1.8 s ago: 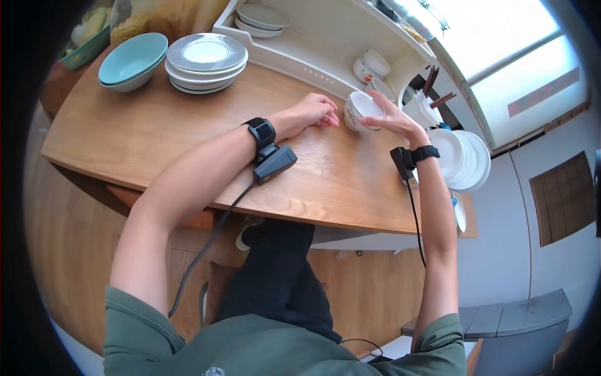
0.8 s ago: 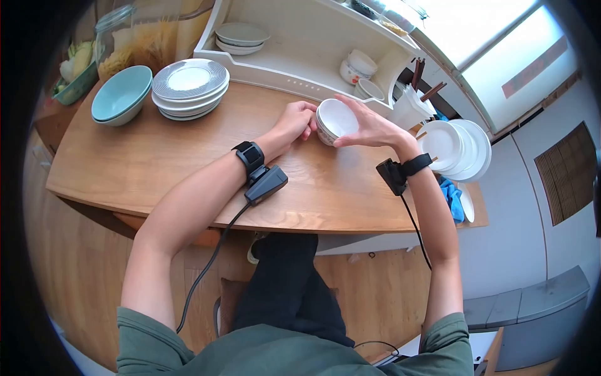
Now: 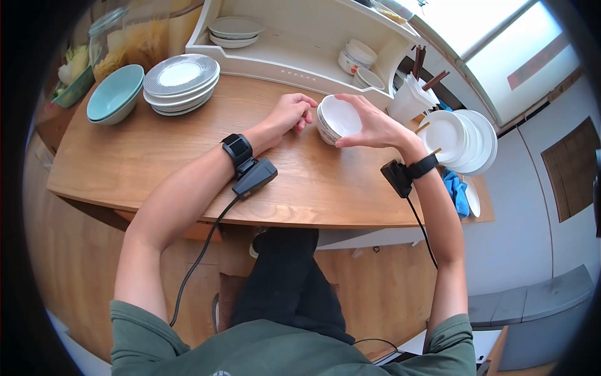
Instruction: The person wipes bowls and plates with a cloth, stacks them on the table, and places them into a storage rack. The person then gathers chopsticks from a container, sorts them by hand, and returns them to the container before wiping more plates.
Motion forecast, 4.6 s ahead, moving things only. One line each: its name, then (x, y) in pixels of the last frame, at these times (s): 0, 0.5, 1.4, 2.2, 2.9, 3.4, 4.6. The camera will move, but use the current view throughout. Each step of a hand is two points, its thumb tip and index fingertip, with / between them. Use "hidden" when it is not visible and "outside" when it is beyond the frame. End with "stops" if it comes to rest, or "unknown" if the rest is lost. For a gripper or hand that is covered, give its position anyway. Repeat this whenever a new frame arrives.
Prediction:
small white floral bowl: (340, 118) (328, 98) (327, 97) (327, 98) (324, 99) (320, 103) (331, 94)
small white floral bowl: (332, 128) (322, 111) (325, 110) (326, 111) (323, 112) (325, 117) (340, 108)
left hand: (308, 103)/(316, 106) (306, 99)/(304, 79) (319, 99)/(309, 83) (322, 113)/(307, 83) (329, 122)/(306, 77) (324, 134)/(323, 77) (345, 124)/(338, 78)
right hand: (341, 144)/(341, 97) (333, 122)/(339, 78) (344, 107)/(343, 88) (344, 116)/(341, 85) (341, 119)/(335, 91) (372, 98)/(338, 99) (370, 95)/(345, 109)

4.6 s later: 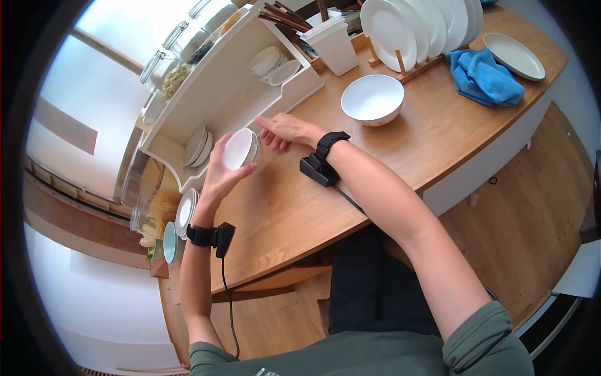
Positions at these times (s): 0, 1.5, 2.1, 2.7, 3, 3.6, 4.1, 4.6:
small white floral bowl: (239, 149) (248, 160) (230, 94) (239, 60) (248, 55) (243, 72) stops
small white floral bowl: (248, 154) (257, 172) (248, 167) (245, 169) (244, 169) (245, 168) (251, 165) (236, 139)
left hand: (254, 167)/(229, 136) (247, 182)/(249, 162) (242, 187)/(248, 164) (243, 188)/(248, 167) (243, 187)/(247, 167) (244, 186)/(247, 166) (248, 185)/(251, 165) (241, 182)/(243, 160)
right hand: (255, 117)/(265, 139) (266, 138)/(266, 136) (250, 68)/(252, 70) (261, 42)/(259, 48) (267, 42)/(267, 46) (260, 50)/(265, 58) (266, 169)/(270, 165) (260, 133)/(251, 141)

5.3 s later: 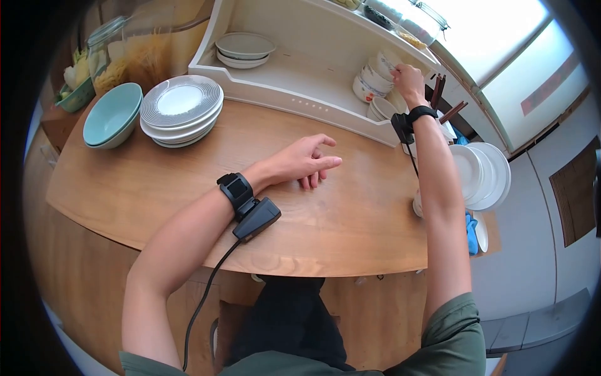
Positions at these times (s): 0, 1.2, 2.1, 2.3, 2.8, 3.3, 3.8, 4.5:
small white floral bowl: (377, 75) (376, 76) (375, 77) (375, 75) (391, 74) (385, 99) (382, 102) (386, 105)
small white floral bowl: (384, 65) (381, 69) (379, 70) (379, 69) (395, 67) (389, 91) (384, 96) (389, 98)
left hand: (339, 161)/(332, 147) (338, 159)/(333, 154) (337, 160)/(334, 159) (336, 159)/(334, 159) (337, 160)/(335, 160) stops
right hand: (393, 71)/(394, 69) (368, 76)/(396, 73) (371, 67)/(391, 64) (367, 66)/(386, 63) (381, 65)/(403, 60) (373, 97)/(402, 88) (369, 102)/(394, 94) (434, 128)/(434, 124)

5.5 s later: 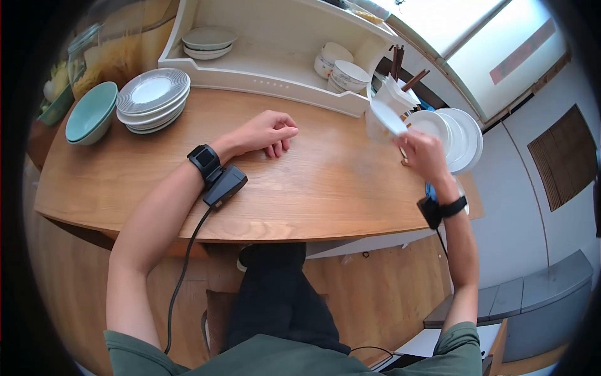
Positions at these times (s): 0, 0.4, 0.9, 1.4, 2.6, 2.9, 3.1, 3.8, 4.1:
white bowl with orange flowers: (385, 122) (347, 45) (340, 48) stops
plate with grey striped rim: (152, 90) (152, 90) (152, 90) (152, 90) (152, 90) (152, 90) (152, 90) (167, 89) (171, 90)
left hand: (296, 130)/(294, 135) (296, 128)/(295, 132) (296, 128)/(296, 132) (295, 127)/(296, 131) (291, 127)/(289, 129) (234, 106)/(232, 104) (168, 89)/(164, 71) (163, 114)/(174, 94) (155, 110)/(171, 94)
right hand: (397, 141)/(402, 143) (354, 51)/(357, 50) (341, 50)/(346, 50) (339, 55)/(343, 53) (324, 113)/(317, 117) (324, 115)/(318, 118) (323, 116)/(318, 119) (333, 120)/(327, 125) (331, 120)/(326, 126)

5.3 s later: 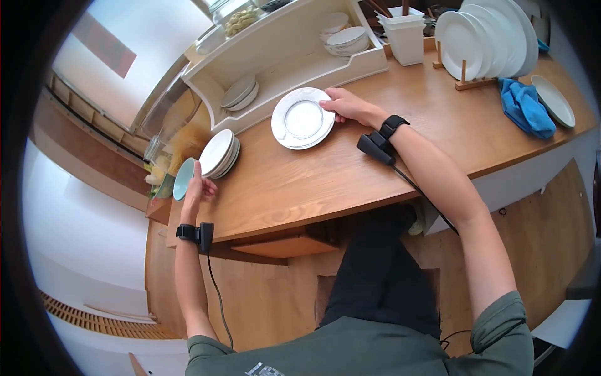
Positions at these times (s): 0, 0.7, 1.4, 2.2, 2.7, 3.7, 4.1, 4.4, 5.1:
plate with grey striped rim: (303, 118) (311, 120) (345, 113) (364, 107) (364, 107) (347, 109) (332, 116) (337, 110) (346, 102)
plain white plate: (216, 151) (216, 151) (272, 140) (300, 130) (295, 131) stops
blue cloth: (526, 108) (526, 108) (526, 108) (526, 108) (506, 101) (358, 93) (330, 116) (334, 99) (351, 67)
left hand: (197, 161)/(212, 188) (204, 168)/(208, 184) (245, 146)/(252, 156) (267, 135)/(264, 155) (349, 150)/(353, 126) (349, 152)/(354, 127) (347, 155)/(357, 133) (345, 150)/(354, 126) (251, 111)/(259, 120)
right hand: (318, 102)/(319, 106) (320, 103)/(322, 106) (360, 96)/(360, 90) (422, 81)/(422, 78) (510, 118)/(512, 87) (365, 87)/(353, 77) (347, 114)/(330, 104) (344, 99)/(332, 88) (358, 66)/(351, 49)

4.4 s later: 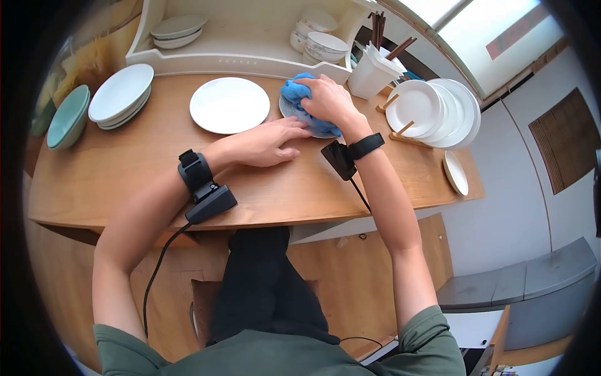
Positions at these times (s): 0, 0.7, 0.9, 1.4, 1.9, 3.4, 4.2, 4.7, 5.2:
plate with grey striped rim: (311, 111) (327, 113) stops
plain white plate: (230, 105) (230, 105) (231, 105) (237, 96) (248, 66) (259, 55) (248, 94) (247, 98) (258, 99)
blue cloth: (302, 96) (336, 79) (347, 63) (235, 94) (295, 55) (285, 53) (333, 62) (327, 63) (325, 59)
left hand: (294, 153)/(310, 133) (206, 56)/(204, 72) (206, 87)/(189, 108) (217, 69)/(214, 80) (223, 53)/(225, 40) (228, 61)/(230, 44) (217, 85)/(216, 83) (212, 96)/(200, 94) (109, 101)/(113, 152)
right hand: (306, 100)/(297, 82) (343, 80)/(347, 62) (359, 70)/(373, 51) (253, 121)/(231, 92) (300, 79)/(297, 50) (286, 77)/(274, 58) (356, 60)/(367, 55) (348, 61)/(360, 54) (339, 58)/(356, 46)

